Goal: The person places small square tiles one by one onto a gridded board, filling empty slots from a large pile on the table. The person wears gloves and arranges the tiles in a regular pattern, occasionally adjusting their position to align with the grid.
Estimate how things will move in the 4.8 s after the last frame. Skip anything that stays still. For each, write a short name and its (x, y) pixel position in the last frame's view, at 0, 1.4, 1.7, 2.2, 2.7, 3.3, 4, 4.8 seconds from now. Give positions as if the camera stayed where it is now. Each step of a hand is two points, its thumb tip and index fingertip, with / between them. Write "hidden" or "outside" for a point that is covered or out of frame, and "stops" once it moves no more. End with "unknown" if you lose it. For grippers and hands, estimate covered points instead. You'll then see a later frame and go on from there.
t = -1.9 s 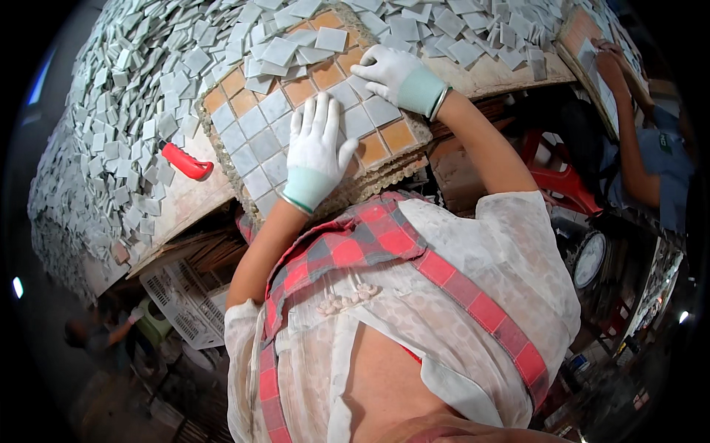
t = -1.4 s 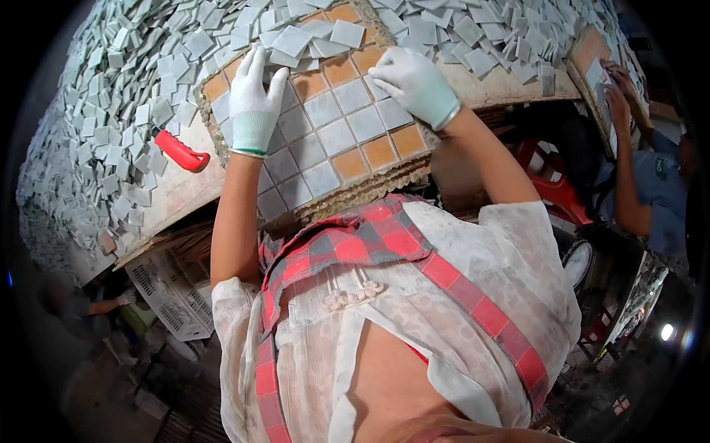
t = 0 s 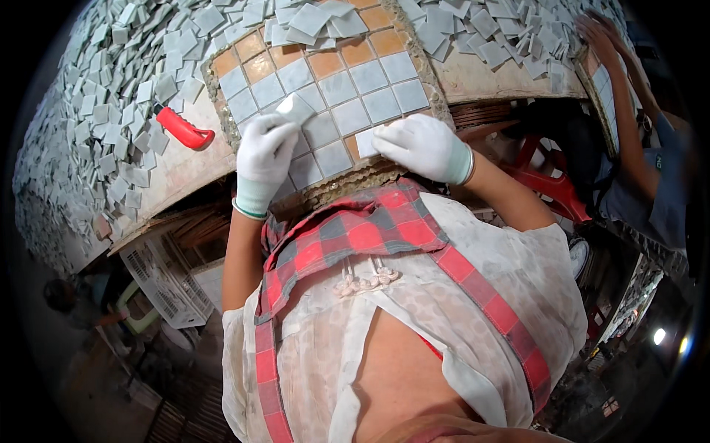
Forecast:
pale square tile: hidden (282, 15) (254, 26) (222, 68) hidden hidden hidden (225, 60)
left hand: (292, 132)/(295, 124) (267, 75)/(266, 62) (270, 75)/(277, 63) (290, 96)/(282, 80) (234, 70)/(219, 55) (247, 56)/(231, 44) (257, 44)/(246, 24) (304, 32)/(305, 22)
right hand: (397, 153)/(380, 142) (296, 8)/(304, 4) (266, 15)/(273, 11) (234, 72)/(237, 64) (268, 38)/(260, 22) (287, 20)/(295, 12) (282, 12)/outside (355, 55)/(330, 34)

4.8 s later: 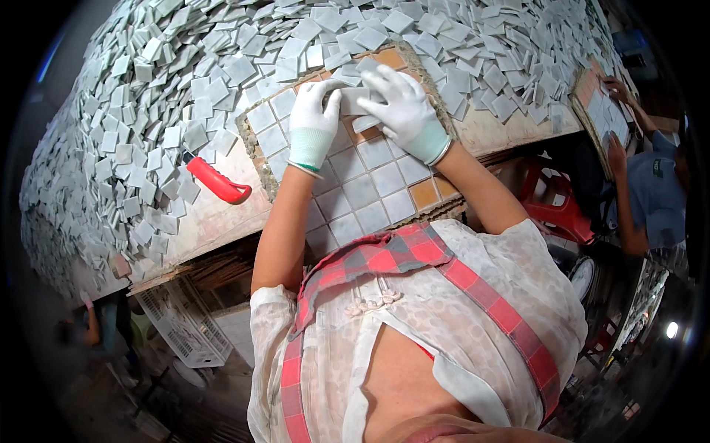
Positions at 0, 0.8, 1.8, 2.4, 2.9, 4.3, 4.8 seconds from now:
pale square tile: (354, 101) (352, 117) (321, 126) (317, 124) (330, 113) stops
pale square tile: hidden hidden (391, 86) (536, 194) hidden hidden hidden
pale square tile: hidden hidden hidden hidden hidden (315, 99) (319, 121)
left hand: (337, 93)/(336, 82) (323, 109)/(331, 108) (306, 121)/(300, 107) (313, 130)/(302, 111) (318, 103)/(317, 90) (316, 106)/(311, 79) (326, 132)/(311, 104)
right hand: (384, 117)/(363, 97) (357, 122)/(349, 101) (396, 97)/(391, 79) (541, 181)/(542, 178) (392, 124)/(396, 115) (385, 88)/(386, 75) (346, 94)/(342, 89)

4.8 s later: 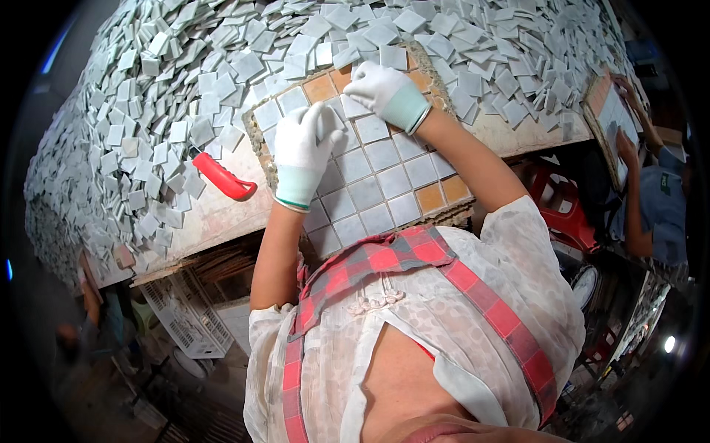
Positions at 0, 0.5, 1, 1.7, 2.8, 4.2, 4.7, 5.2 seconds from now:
pale square tile: (325, 121) (322, 90) stops
pale square tile: (423, 133) (423, 133) (423, 133) (425, 127) (431, 89) hidden hidden hidden
pale square tile: hidden hidden hidden hidden hidden (461, 148) (452, 185) (451, 186)
left hand: (333, 131)/(318, 103) (325, 100)/(323, 88) (327, 101)/(324, 87) (382, 132)/(380, 101) (383, 140)/(377, 106) (417, 107)/(420, 80) (423, 134)/(426, 100) (435, 176)/(451, 147)
right hand: (354, 93)/(350, 88) (368, 100)/(367, 87) (363, 114)/(360, 99) (423, 141)/(418, 111) (427, 75)/(422, 71) (458, 165)/(462, 133) (463, 200)/(461, 192) (464, 194)/(457, 191)

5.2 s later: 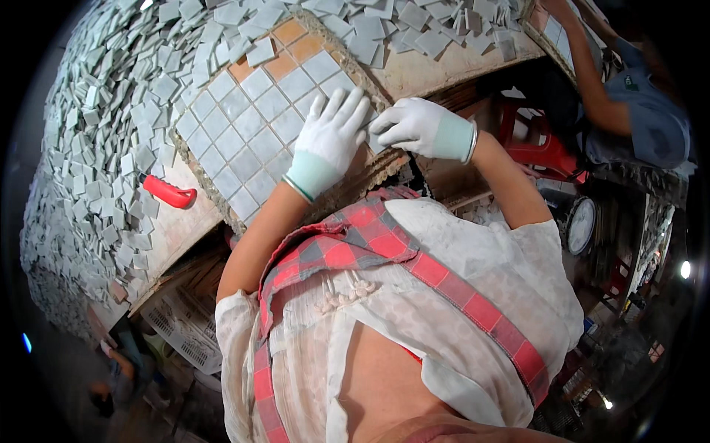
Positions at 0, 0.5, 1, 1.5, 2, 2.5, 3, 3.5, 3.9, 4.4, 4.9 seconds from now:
pale square tile: hidden (364, 48) (353, 166) (348, 155) stops
pale square tile: (261, 52) (261, 52) (261, 52) (261, 52) (261, 52) (261, 52) (285, 66) (287, 65) (287, 65) (283, 60) (278, 63)
pale square tile: hidden hidden hidden hidden hidden hidden hidden hidden (288, 10) (311, 50) (311, 52)
left hand: (359, 132)/(366, 97) (327, 183)/(308, 143) (332, 187)/(320, 156) (329, 190)/(325, 164) (358, 163)/(363, 133) (276, 102)/(274, 89) (228, 46)/(227, 34) (256, 70)/(245, 46) (260, 73)/(254, 49) (273, 81)/(276, 54) (256, 73)/(261, 52)
right hand: (393, 142)/(385, 141) (368, 59)/(377, 51) (371, 167)/(353, 155) (370, 159)/(364, 153) (389, 145)/(385, 132) (283, 52)/(280, 34) (297, 65)/(290, 59) (273, 31)/(279, 17) (278, 5)/(280, 0) (309, 44)/(299, 37) (308, 44)/(295, 43)

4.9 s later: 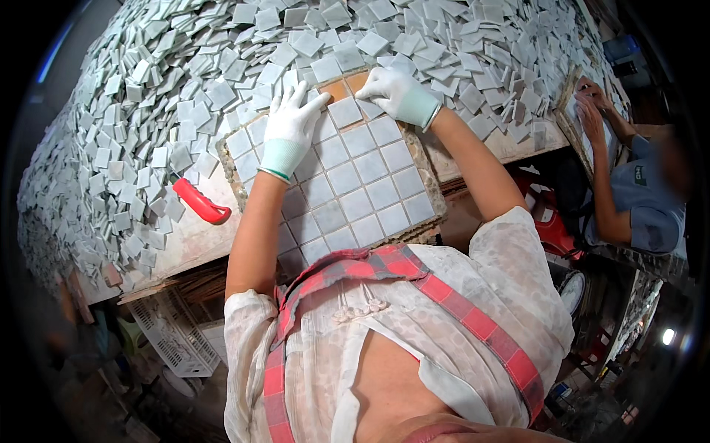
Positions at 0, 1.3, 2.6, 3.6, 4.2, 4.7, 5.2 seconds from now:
pale square tile: hidden hidden hidden (347, 57) (363, 87) stops
pale square tile: hidden hidden hidden hidden hidden (324, 66) (339, 81)
left hand: (316, 113)/(326, 93) (359, 127)/(361, 105) (361, 133)/(366, 106) (322, 76)/(315, 61) (343, 102)/(334, 74) (321, 79)/(316, 64) (338, 99)/(329, 85)
right hand: (372, 99)/(360, 94) (369, 89)/(370, 83) (389, 103)/(375, 93) (357, 67)/(352, 58) (373, 100)/(370, 91) (366, 92)/(361, 79) (362, 118)/(358, 82)

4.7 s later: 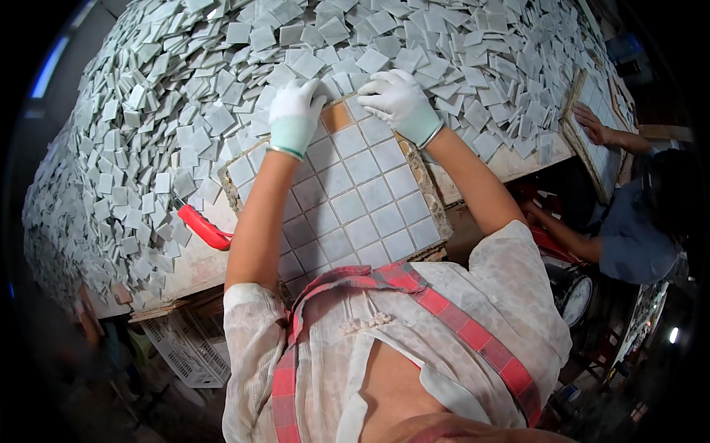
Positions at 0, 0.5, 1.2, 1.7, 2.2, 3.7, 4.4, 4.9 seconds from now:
pale square tile: (323, 91) (339, 111) (341, 119) (343, 114) (345, 138) stops
left hand: (321, 101)/(315, 84) (339, 122)/(329, 108) (339, 132)/(337, 123) (336, 120)/(333, 105) (326, 168)/(309, 138) (343, 247)/(325, 206) (283, 272)/(261, 256) (268, 272)/(278, 255)
right hand: (368, 112)/(362, 99) (365, 141)/(360, 103) (364, 140)/(359, 104) (365, 139)/(360, 103) (367, 137)/(359, 108) (366, 181)/(359, 140) (428, 181)/(446, 185) (443, 178)/(439, 182)

